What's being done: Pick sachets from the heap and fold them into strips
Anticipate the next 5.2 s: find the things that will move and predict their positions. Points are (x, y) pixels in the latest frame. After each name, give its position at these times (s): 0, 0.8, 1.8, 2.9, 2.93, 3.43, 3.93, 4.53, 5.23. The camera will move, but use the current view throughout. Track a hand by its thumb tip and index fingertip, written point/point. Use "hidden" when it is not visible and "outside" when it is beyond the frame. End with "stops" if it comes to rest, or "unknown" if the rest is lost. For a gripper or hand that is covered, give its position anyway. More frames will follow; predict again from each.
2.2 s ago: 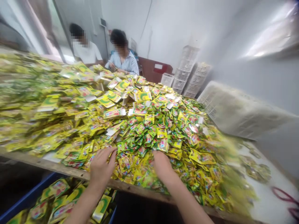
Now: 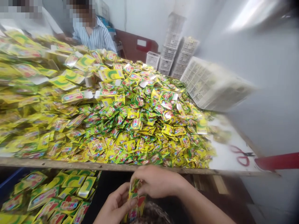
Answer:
small yellow-green carton: (135, 204) (132, 204) (132, 204) (128, 205) (128, 205) hidden hidden hidden hidden
small yellow-green carton: (77, 121) (77, 121) (77, 121) (77, 121) (77, 121) (77, 121) (77, 121) (71, 121) (126, 153)
left hand: (138, 197)/(143, 184) (135, 201)/(139, 186) (131, 190)/(133, 186) (130, 190)/(133, 189) (130, 192)/(133, 190) unknown
right hand: (138, 194)/(134, 187) (129, 201)/(133, 201) (135, 189)/(134, 184) (130, 191)/(133, 192) (131, 193)/(133, 193) (128, 163)/(114, 159) (104, 142)/(95, 142) (99, 152)/(92, 149) (138, 131)/(138, 129)

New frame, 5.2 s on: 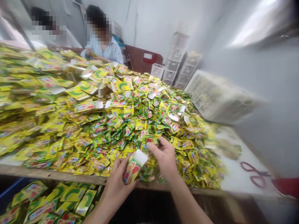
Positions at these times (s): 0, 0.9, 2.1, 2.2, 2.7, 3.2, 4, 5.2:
small yellow-green carton: (134, 167) (143, 223) outside outside outside hidden hidden hidden
left hand: (136, 176)/(133, 154) (149, 222)/(151, 205) (141, 205)/(143, 204) (141, 209)/(143, 210) (136, 213)/(138, 203) (55, 186)/(55, 186) (93, 143)/(91, 146) (137, 173)/(136, 166)
right hand: (148, 144)/(149, 142) outside/(144, 223) (143, 206)/(143, 205) (143, 210)/(144, 208) (145, 202)/(141, 202) (135, 168)/(135, 156) (133, 166)/(135, 158) (147, 172)/(141, 178)

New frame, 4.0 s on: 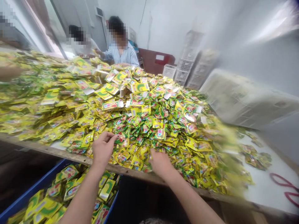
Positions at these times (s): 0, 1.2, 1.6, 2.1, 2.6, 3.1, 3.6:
small yellow-green carton: hidden hidden hidden hidden (115, 122) (151, 170) (169, 206)
bunch of yellow-green sachets: hidden (159, 171) (163, 163) (161, 167) (159, 164) (169, 163) (167, 184)
left hand: (118, 136)/(116, 138) (156, 166)/(154, 159) (160, 164)/(162, 162) (120, 117)/(119, 116) (118, 122)/(116, 122) (149, 174)/(150, 160) (170, 202)/(169, 194)
right hand: (150, 160)/(152, 153) (165, 166)/(159, 170) (158, 167)/(158, 164) (158, 166)/(157, 163) (157, 162)/(157, 161) (165, 161)/(163, 163) (165, 192)/(167, 187)

